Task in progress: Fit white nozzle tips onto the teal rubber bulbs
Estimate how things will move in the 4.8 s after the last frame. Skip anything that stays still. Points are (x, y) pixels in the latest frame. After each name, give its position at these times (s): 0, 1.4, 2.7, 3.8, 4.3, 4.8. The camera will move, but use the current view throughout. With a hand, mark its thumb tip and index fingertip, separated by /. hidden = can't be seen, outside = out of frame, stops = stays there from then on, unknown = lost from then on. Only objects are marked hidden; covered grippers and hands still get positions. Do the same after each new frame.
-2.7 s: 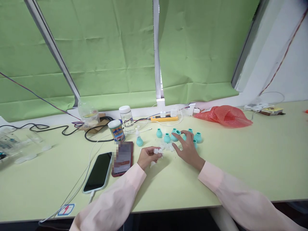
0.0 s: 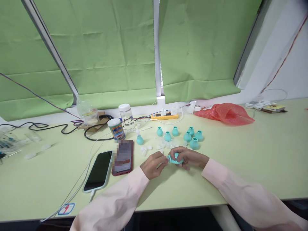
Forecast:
teal rubber bulb: (176, 158) (178, 156) (177, 153) (176, 155) (175, 152) hidden
clear plastic connector: (168, 158) (171, 153) (168, 154) (168, 158) (166, 151) hidden
white nozzle tip: hidden hidden (161, 154) (162, 159) (160, 151) (148, 127)
left hand: (167, 163)/(168, 168) (160, 157)/(162, 150) (163, 160)/(164, 152) (166, 164)/(163, 161) (163, 155)/(161, 149) (150, 129)/(150, 124)
right hand: (178, 161)/(174, 159) (173, 156)/(170, 156) (171, 160)/(169, 153) (171, 165)/(169, 157) (168, 158)/(166, 150) (170, 150)/(170, 147)

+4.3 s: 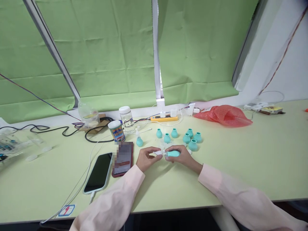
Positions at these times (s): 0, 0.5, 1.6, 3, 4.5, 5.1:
teal rubber bulb: (173, 153) hidden (145, 139) stops
clear plastic connector: (165, 153) hidden (144, 133) stops
white nozzle tip: (158, 153) (147, 129) (143, 130) stops
left hand: (161, 156)/(160, 151) (149, 131)/(149, 126) (158, 155)/(158, 152) (163, 152)/(164, 150) (165, 157)/(166, 150) (164, 156)/(166, 149)
right hand: (166, 160)/(165, 152) (168, 152)/(168, 149) (171, 154)/(170, 150) (167, 150)/(166, 152) stops

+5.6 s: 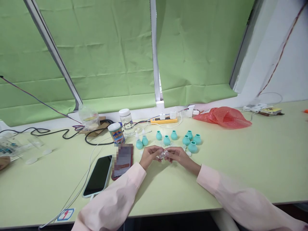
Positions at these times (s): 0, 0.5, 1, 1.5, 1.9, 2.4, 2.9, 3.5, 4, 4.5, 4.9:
teal rubber bulb: (193, 148) (192, 147) (189, 139) (168, 162) (173, 156) (173, 158) (174, 160) (177, 163) (174, 161) (177, 152) (178, 154)
clear plastic connector: (163, 154) (160, 154) (159, 153) (160, 153) (164, 151) (165, 155) (165, 157) (168, 160) (167, 155) (177, 144) (178, 147)
left hand: (163, 151)/(164, 151) (161, 150)/(163, 149) (162, 154)/(162, 149) (161, 152)/(162, 149) (163, 152)/(164, 151) (166, 154)/(165, 154) (166, 159)/(167, 155) (168, 162)/(171, 158) (163, 153)/(165, 148) (157, 161)/(163, 155) (156, 159)/(159, 154)
right hand: (166, 154)/(162, 153) (185, 137)/(187, 134) (185, 141)/(187, 140) (169, 168)/(167, 161) (172, 161)/(169, 155) (174, 159)/(170, 157) (174, 165)/(173, 164) (176, 171)/(173, 167) (170, 162)/(168, 162) (175, 151)/(172, 150) (172, 153)/(173, 154)

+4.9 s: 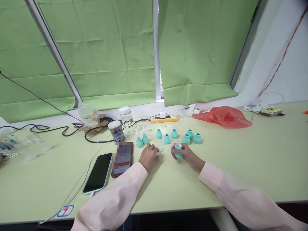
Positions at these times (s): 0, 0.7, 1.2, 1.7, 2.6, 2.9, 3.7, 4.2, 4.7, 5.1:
teal rubber bulb: (179, 153) (176, 156) (176, 155) (176, 155) (176, 160) (177, 163) (178, 163) (175, 161) (201, 124) (205, 133)
clear plastic connector: (179, 146) (172, 156) (171, 155) (171, 154) (167, 156) (168, 156) (167, 158) (166, 152) (203, 117) (205, 126)
white nozzle tip: (159, 153) (160, 148) (163, 150) (165, 152) (162, 154) (163, 153) (163, 154) (162, 148) (204, 113) (206, 122)
left hand: (157, 157)/(159, 152) (162, 150)/(161, 148) (165, 153)/(165, 149) (166, 154)/(167, 150) (160, 154)/(162, 151) (160, 153)/(163, 153) (161, 154)/(165, 154) (162, 151)/(166, 149) (158, 158)/(158, 154) (155, 157)/(157, 159)
right hand: (173, 151)/(174, 152) (171, 159)/(174, 162) (172, 157)/(173, 159) (172, 157)/(173, 159) (168, 160)/(172, 164) (169, 158)/(169, 164) (169, 157)/(167, 165) (171, 152)/(167, 156) (200, 123)/(203, 118) (203, 129)/(206, 126)

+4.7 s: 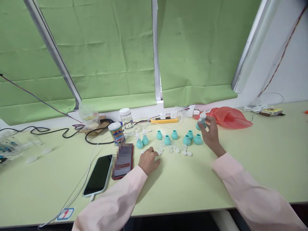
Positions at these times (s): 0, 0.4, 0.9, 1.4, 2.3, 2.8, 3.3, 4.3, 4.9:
teal rubber bulb: (201, 125) (205, 134) stops
clear plastic connector: (203, 118) (205, 127) (208, 129) stops
white nozzle tip: (204, 114) (206, 123) (209, 125) stops
clear plastic connector: hidden hidden hidden hidden (175, 162) (175, 162) (176, 164) (178, 166) (177, 173)
left hand: (159, 159)/(159, 156) (155, 158)/(158, 160) (159, 156)/(160, 152) (156, 158)/(160, 152) (171, 168)/(174, 168) (172, 167)/(174, 164) (173, 167)/(177, 166) (176, 169)/(181, 167) (177, 179)/(186, 176)
right hand: (200, 124)/(203, 119) (204, 130)/(206, 127) (199, 131)/(204, 124) (171, 153)/(168, 150) (176, 160)/(173, 157) (176, 164)/(176, 167) (175, 166)/(176, 174) (178, 167)/(181, 175) (196, 184)/(188, 170)

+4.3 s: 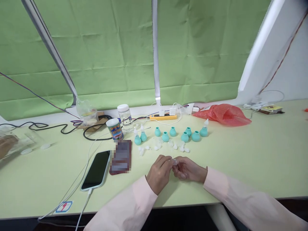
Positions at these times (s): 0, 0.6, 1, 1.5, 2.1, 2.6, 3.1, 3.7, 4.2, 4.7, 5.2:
teal rubber bulb: (185, 137) (185, 137) (185, 137) (185, 137) (185, 137) (185, 137) (177, 148) (176, 164) stops
clear plastic connector: (174, 162) (173, 169) (174, 172) (173, 167) (171, 165) (170, 164) (164, 158) (165, 158) (168, 158) (169, 161) (170, 164)
white nozzle tip: hidden hidden hidden (181, 151) (176, 169) (176, 169) hidden hidden hidden hidden hidden
left hand: (171, 166)/(177, 163) (173, 175)/(181, 172) (170, 175)/(177, 170) (171, 170)/(172, 167) (166, 168)/(166, 166) (169, 167)/(168, 163) (168, 160)/(167, 153) (162, 155)/(163, 157) (165, 156)/(168, 162) (168, 159)/(170, 167) (170, 161)/(171, 174)
right hand: (174, 163)/(177, 171) (191, 180)/(184, 166) (182, 182)/(174, 174) (189, 154)/(185, 150) (186, 150)/(186, 147) (185, 137)/(187, 133) (179, 149)/(180, 143) (171, 165)/(168, 161) (173, 163)/(172, 159) (177, 165)/(173, 162) (174, 173)/(174, 169)

